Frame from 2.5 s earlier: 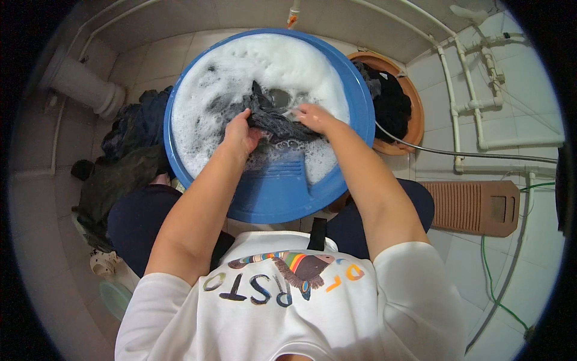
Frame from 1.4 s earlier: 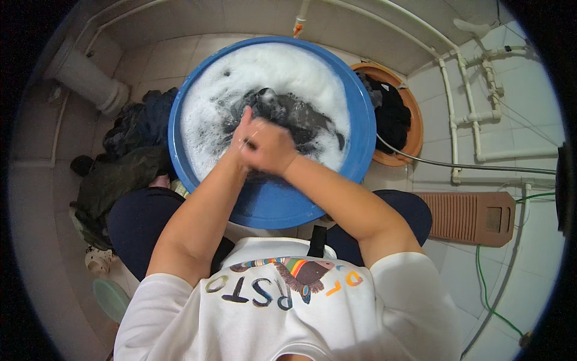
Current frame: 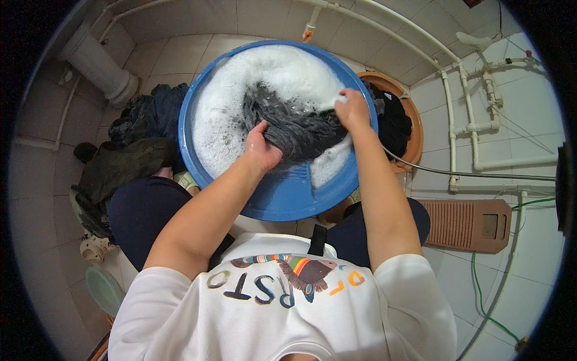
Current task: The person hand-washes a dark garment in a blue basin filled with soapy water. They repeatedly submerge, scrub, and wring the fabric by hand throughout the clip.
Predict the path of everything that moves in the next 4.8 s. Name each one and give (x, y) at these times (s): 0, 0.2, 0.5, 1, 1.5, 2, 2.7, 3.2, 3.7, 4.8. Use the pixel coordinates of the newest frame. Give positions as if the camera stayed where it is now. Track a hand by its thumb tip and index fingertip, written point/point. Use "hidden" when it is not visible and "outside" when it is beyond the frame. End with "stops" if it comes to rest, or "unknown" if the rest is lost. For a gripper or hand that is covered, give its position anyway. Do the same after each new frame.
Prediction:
dark gray wet garment: (293, 128) (290, 130) (284, 123) (284, 114) (289, 130) (284, 125) (279, 127) (287, 135) (285, 120) (279, 128)
left hand: (265, 118)/(282, 115) (265, 113)/(282, 112) (258, 104)/(277, 106) (266, 109)/(278, 111) (266, 96)/(287, 103) (213, 94)/(249, 88) (249, 105)/(267, 108) (271, 114)/(284, 117) (243, 95)/(264, 88) (270, 115)/(285, 115)
right hand: (333, 100)/(342, 95) (307, 135)/(325, 121) (309, 120)/(323, 109) (257, 140)/(262, 130) (291, 103)/(294, 115) (303, 116)/(293, 121) (267, 117)/(273, 109) (281, 109)/(284, 116) (325, 93)/(319, 102) (273, 117)/(278, 125)

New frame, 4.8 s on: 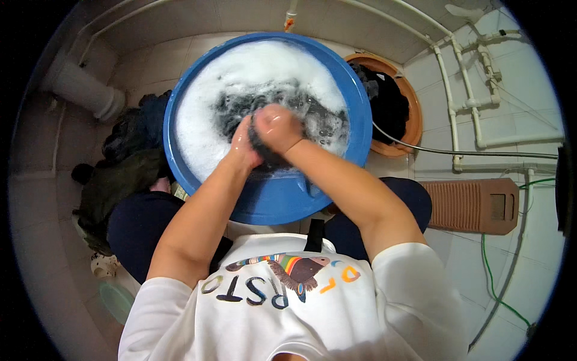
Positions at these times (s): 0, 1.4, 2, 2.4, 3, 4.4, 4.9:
dark gray wet garment: (266, 126) (283, 119) (281, 128) (286, 115) (297, 130) (278, 138) (276, 127)
left hand: (255, 114)/(271, 111) (236, 116)/(255, 114) (279, 112)/(283, 116) (274, 104)/(282, 120) (272, 130)/(275, 103) (256, 107)/(270, 108) (241, 97)/(256, 98)
right hand: (257, 117)/(263, 124) (250, 128)/(255, 128) (293, 87)/(284, 109) (301, 69)/(293, 69) (312, 84)/(282, 80) (268, 102)/(273, 104) (293, 95)/(309, 91)

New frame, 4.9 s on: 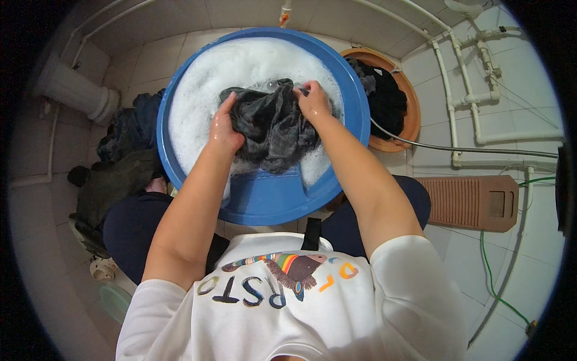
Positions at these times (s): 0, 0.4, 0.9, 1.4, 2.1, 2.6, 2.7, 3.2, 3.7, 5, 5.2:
dark gray wet garment: (270, 125) (273, 125) (283, 123) (274, 135) (277, 131) (282, 128) (282, 126) (282, 127) (285, 135) (282, 121) (285, 130)
left hand: (234, 95)/(250, 96) (236, 98)/(250, 98) (239, 109)/(251, 107) (245, 101)/(260, 104) (247, 109)/(242, 106) (236, 101)/(254, 100) (243, 106)/(254, 101) (245, 103)/(257, 106) (258, 137)/(260, 119) (253, 102)/(264, 100) (255, 101)/(266, 112)
right hand: (288, 91)/(304, 88) (285, 97)/(291, 98) (230, 149)/(242, 142) (253, 111)/(264, 111) (294, 110)/(303, 105) (224, 151)/(234, 139) (224, 153)/(234, 142) (244, 121)/(251, 122) (290, 123)/(289, 120) (238, 150)/(237, 138) (259, 108)/(265, 111)

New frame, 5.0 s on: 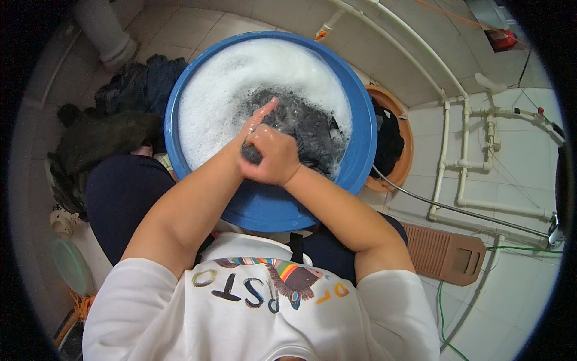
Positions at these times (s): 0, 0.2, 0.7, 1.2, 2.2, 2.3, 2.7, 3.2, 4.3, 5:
dark gray wet garment: (299, 134) (297, 143) (297, 136) (307, 134) (303, 138) (301, 140) (290, 140) (295, 139) (295, 134) (291, 140)
left hand: (277, 105)/(286, 107) (278, 105)/(282, 118) (269, 101)/(282, 107) (258, 95)/(274, 101) (300, 112)/(289, 89) (290, 112)/(280, 88) (266, 103)/(263, 96) (257, 101)/(263, 105) (268, 93)/(279, 100) (281, 99)/(275, 100)
right hand: (251, 148)/(255, 136) (283, 114)/(285, 119) (314, 106)/(320, 111) (267, 131)/(273, 115) (330, 113)/(338, 105) (334, 116)/(340, 106) (303, 136)/(311, 124) (299, 127)/(308, 117) (315, 100)/(319, 108) (292, 125)/(298, 97)

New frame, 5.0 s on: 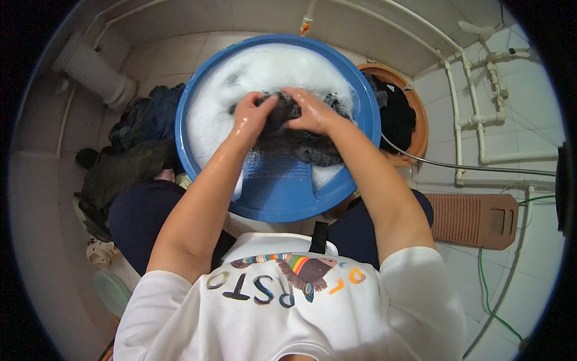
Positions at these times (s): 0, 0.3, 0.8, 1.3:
dark gray wet garment: (293, 133) (295, 128) (313, 132) (301, 107)
left hand: (272, 97)/(268, 100) (268, 115)/(267, 123) (314, 171)/(306, 166) (303, 146)/(301, 108)
right hand: (291, 119)/(289, 91) (312, 109)/(313, 104) (288, 134)/(304, 115) (320, 57)/(304, 55)

